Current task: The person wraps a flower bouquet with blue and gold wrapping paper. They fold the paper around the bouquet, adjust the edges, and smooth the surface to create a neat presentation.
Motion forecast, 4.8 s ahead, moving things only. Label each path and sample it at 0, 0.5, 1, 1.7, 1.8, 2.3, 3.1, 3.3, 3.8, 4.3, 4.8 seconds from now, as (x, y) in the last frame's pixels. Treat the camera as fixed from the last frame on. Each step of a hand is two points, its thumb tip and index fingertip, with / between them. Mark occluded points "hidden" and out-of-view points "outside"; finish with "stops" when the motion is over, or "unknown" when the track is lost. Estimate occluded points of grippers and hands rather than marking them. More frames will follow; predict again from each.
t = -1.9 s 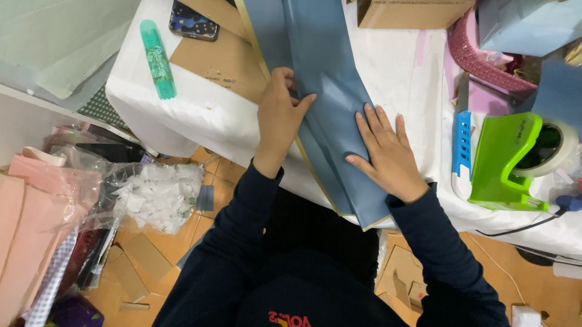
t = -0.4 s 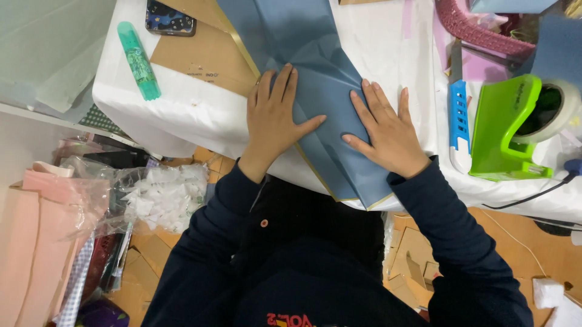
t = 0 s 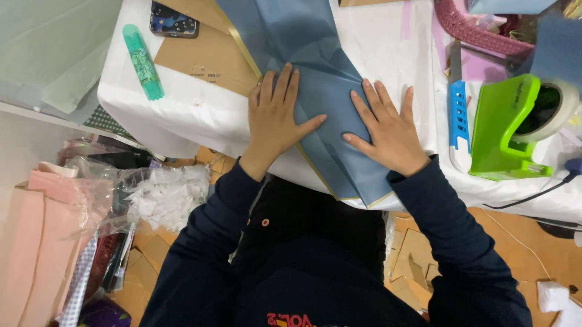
blue wrapping paper with gold border: (309, 77) (307, 66) (310, 59) (302, 59) (302, 60) (302, 63) (303, 64) (303, 65) (307, 61) (319, 63) (365, 115)
left hand: (326, 118)/(296, 73) (348, 105)/(336, 81) (349, 107)/(335, 76) (360, 113)/(330, 71) (358, 113)/(330, 72) (359, 117)/(331, 74) (358, 115)/(332, 74) (358, 116)/(332, 73) (360, 116)/(332, 71) (375, 140)/(366, 107) (345, 191)/(360, 157)
right hand: (343, 136)/(351, 93) (344, 136)/(352, 92) (376, 52)/(375, 40) (333, 11)/(343, 10) (338, 34)/(353, 31) (338, 45)/(350, 48) (335, 46)/(341, 26) (339, 54)/(344, 30) (363, 96)/(367, 93) (395, 127)/(378, 121) (405, 191)/(398, 188)

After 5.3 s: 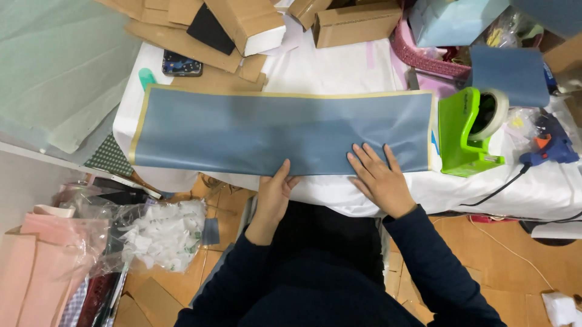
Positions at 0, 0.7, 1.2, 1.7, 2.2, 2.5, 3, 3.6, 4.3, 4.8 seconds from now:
blue wrapping paper with gold border: (286, 132) (281, 136) (276, 134) (264, 134) (264, 135) (263, 134) (263, 134) (262, 135) (265, 133) (282, 135)
flower bouquet with cardboard base: hidden hidden (460, 32) (390, 135) (393, 140) (391, 133) (388, 129) (385, 117) (403, 126) (441, 9)
left hand: (287, 159)/(288, 147) (277, 168)/(269, 156) (269, 165)/(261, 153) (274, 162)/(269, 153) (274, 167)/(268, 156) (274, 167)/(268, 157) (273, 166)/(267, 155) (274, 163)/(267, 154) (271, 165)/(264, 156) (276, 166)/(263, 151)
right hand: (352, 179)/(348, 154) outside/(417, 7) (423, 78)/(428, 78) (383, 241)/(384, 204) (382, 231)/(381, 205) (379, 224)/(381, 203) (377, 220)/(378, 200) (384, 208)/(386, 193) (381, 223)/(385, 193) (439, 2)/(433, 8)

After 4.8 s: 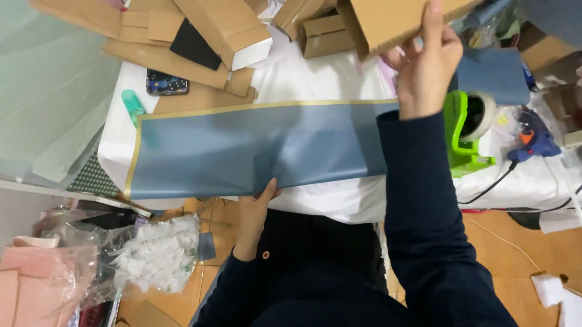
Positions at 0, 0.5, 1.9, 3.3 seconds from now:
blue wrapping paper with gold border: (277, 147) (274, 146) (273, 115) (230, 101)
flower bouquet with cardboard base: (427, 14) hidden hidden outside
left hand: (274, 180)/(259, 164) (276, 179)/(260, 165) (221, 122)/(161, 102) (235, 120)/(196, 108)

